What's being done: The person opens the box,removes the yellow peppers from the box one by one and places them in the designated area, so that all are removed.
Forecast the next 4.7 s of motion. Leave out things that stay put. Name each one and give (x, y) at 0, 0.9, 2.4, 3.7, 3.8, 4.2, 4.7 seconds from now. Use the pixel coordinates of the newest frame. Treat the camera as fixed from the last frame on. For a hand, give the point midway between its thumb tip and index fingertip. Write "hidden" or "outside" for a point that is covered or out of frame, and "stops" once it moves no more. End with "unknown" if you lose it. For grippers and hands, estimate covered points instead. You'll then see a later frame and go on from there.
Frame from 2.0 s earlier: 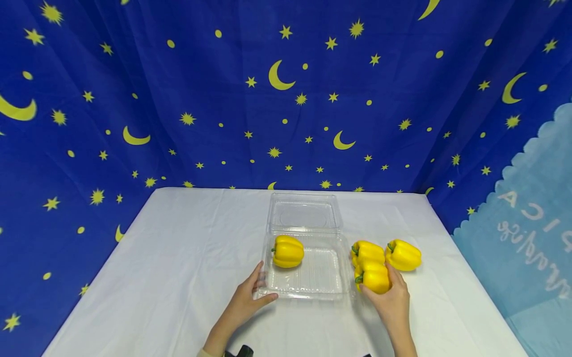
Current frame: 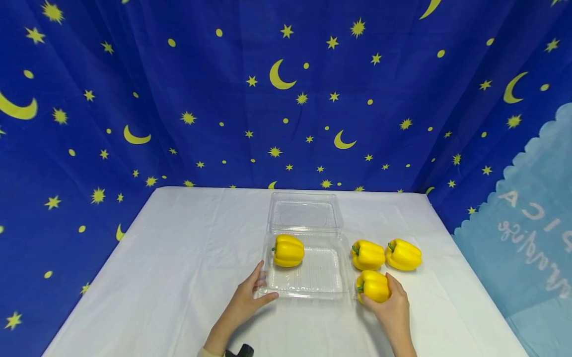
right hand: (373, 285) (378, 286) (363, 262) (325, 253) (323, 253) (313, 253) (307, 253)

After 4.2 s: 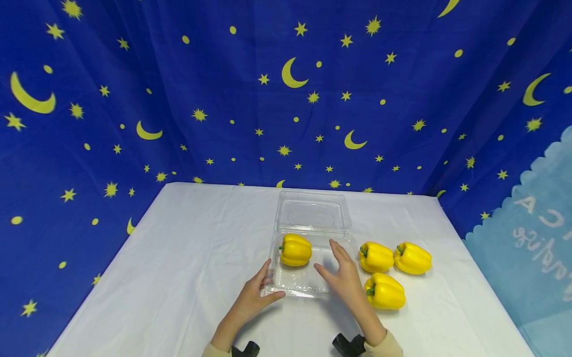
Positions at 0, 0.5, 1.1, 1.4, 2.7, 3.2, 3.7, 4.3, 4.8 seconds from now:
right hand: (322, 253) (315, 253) (310, 251) (308, 251) (294, 246) (290, 250) (289, 254) (289, 254) (296, 250)

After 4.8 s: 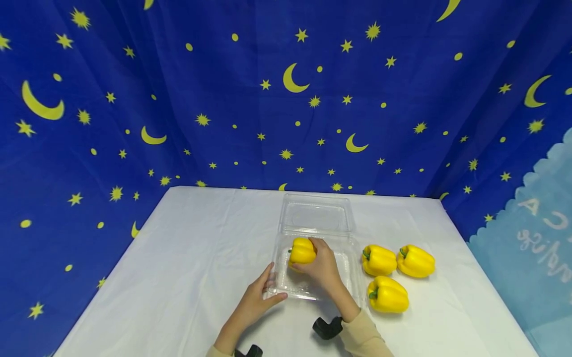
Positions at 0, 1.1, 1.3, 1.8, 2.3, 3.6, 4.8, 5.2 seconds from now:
yellow bell pepper: (304, 252) (338, 248) (343, 247) (350, 248) (357, 251) (379, 253) (399, 256) (405, 260)
right hand: (298, 252) (333, 246) (339, 245) (345, 246) (352, 248) (375, 249) (396, 253) (401, 256)

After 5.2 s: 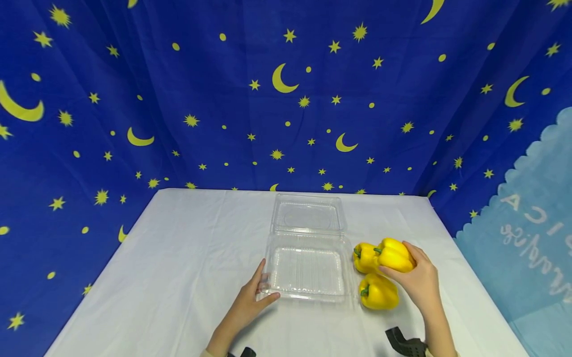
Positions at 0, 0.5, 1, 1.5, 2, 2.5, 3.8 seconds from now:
yellow bell pepper: (394, 257) (403, 260) (407, 266) (411, 271) (414, 274) (417, 279) (420, 290)
right hand: (391, 253) (398, 258) (405, 262) (409, 267) (413, 270) (416, 275) (418, 287)

